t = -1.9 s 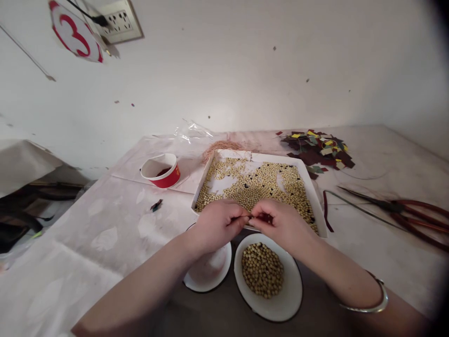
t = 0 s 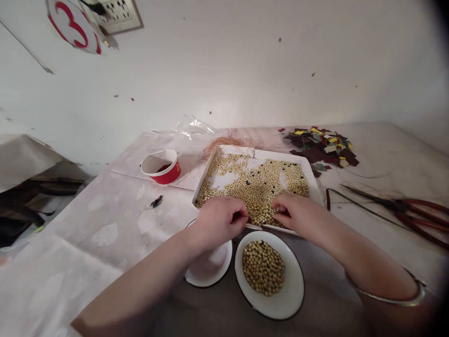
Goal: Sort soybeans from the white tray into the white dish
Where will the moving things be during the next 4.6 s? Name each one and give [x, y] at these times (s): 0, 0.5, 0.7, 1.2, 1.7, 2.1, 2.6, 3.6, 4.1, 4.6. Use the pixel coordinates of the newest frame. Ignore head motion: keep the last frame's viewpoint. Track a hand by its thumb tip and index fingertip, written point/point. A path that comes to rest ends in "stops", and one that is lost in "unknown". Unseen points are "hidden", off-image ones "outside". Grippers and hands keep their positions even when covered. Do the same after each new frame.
right hand: [277, 213]/[275, 213] [274, 214]/[274, 218] [270, 215]/[272, 219] [261, 212]/[260, 215] [254, 221]/[256, 222] [253, 221]/[257, 225] [256, 218]/[254, 222] [270, 211]/[271, 215] [254, 222]/[257, 221] [255, 220]/[255, 224]

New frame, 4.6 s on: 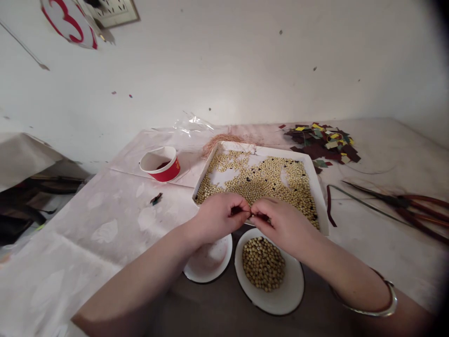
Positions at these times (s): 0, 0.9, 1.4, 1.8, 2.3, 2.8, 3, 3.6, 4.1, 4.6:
right hand: [254, 216]/[255, 221] [269, 210]/[269, 214] [281, 207]/[283, 213] [255, 219]/[259, 221] [253, 220]/[257, 221] [253, 221]/[260, 222] [252, 221]/[262, 224] [262, 218]/[264, 224] [277, 211]/[276, 213] [269, 212]/[269, 213]

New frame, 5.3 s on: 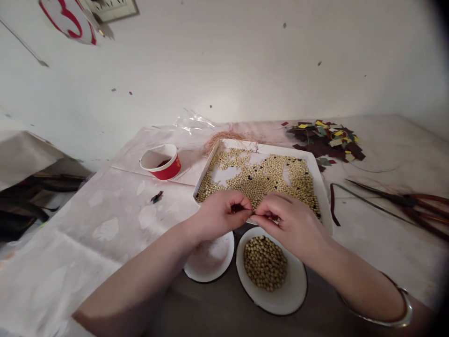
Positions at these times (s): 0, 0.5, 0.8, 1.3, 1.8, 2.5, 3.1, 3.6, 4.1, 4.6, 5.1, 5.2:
right hand: [256, 214]/[263, 221] [255, 218]/[263, 225] [254, 218]/[263, 225] [252, 228]/[261, 229] [275, 206]/[276, 210] [269, 206]/[270, 210] [257, 216]/[260, 225] [259, 212]/[260, 219] [274, 201]/[274, 204] [277, 207]/[276, 211] [275, 207]/[275, 211] [270, 208]/[270, 213]

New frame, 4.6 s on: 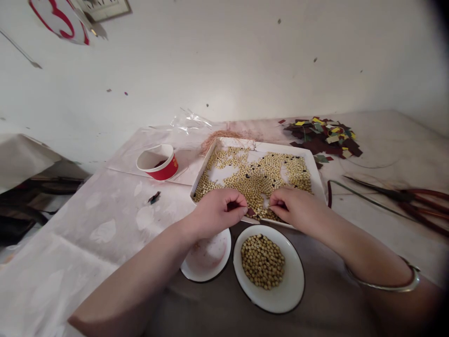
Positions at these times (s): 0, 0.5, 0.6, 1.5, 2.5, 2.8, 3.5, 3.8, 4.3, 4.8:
right hand: [274, 205]/[273, 209] [273, 205]/[272, 209] [267, 207]/[267, 211] [255, 217]/[256, 222] [274, 209]/[273, 214] [273, 207]/[270, 207] [274, 210]/[271, 213] [272, 207]/[273, 211] [251, 223]/[254, 227] [254, 217]/[257, 224]

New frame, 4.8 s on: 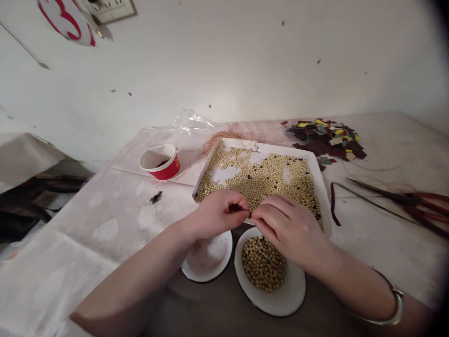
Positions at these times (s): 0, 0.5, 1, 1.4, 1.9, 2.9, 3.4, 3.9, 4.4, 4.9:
small blade with dark red grip: [250, 215] [251, 218] [249, 217] [249, 218] [252, 220] [264, 225] [282, 212] [279, 213] [278, 212] [271, 220]
white rectangular tray of soybeans: [262, 178] [262, 178] [262, 178] [262, 178] [251, 181] [253, 176] stops
left hand: [246, 215]/[248, 219] [246, 216]/[247, 221] [242, 215]/[246, 218] [241, 215]/[245, 218] [242, 220]/[246, 222] [255, 222]/[258, 225] [231, 198]/[230, 199] [230, 200]/[231, 203] [234, 195]/[232, 198] [271, 235]/[278, 236]
right hand: [255, 218]/[258, 225] [258, 219]/[257, 224] [265, 251]/[264, 262] [318, 198]/[329, 192] [314, 200]/[312, 207] [268, 222]/[265, 232] [284, 208]/[282, 217] [281, 208]/[280, 215] [280, 210]/[282, 213] [273, 229]/[270, 236]

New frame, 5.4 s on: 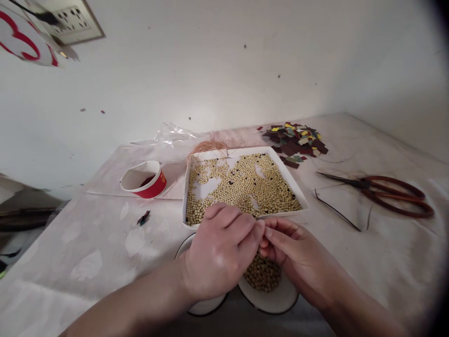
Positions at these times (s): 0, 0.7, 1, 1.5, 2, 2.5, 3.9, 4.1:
small blade with dark red grip: [261, 221] [260, 224] [260, 225] [267, 226] [271, 221] stops
left hand: [260, 237]/[264, 229] [259, 236]/[259, 238] [255, 232]/[252, 237] [252, 233]/[255, 238] [223, 211]/[221, 211] [228, 205]/[227, 209] [265, 247]/[256, 247] [242, 220]/[240, 219]
right hand: [262, 229]/[260, 229] [263, 233]/[262, 238] [259, 235]/[260, 244] [268, 226]/[271, 234] [274, 220]/[274, 223] [271, 222]/[271, 229] [272, 225]/[274, 233] [274, 223]/[275, 230]

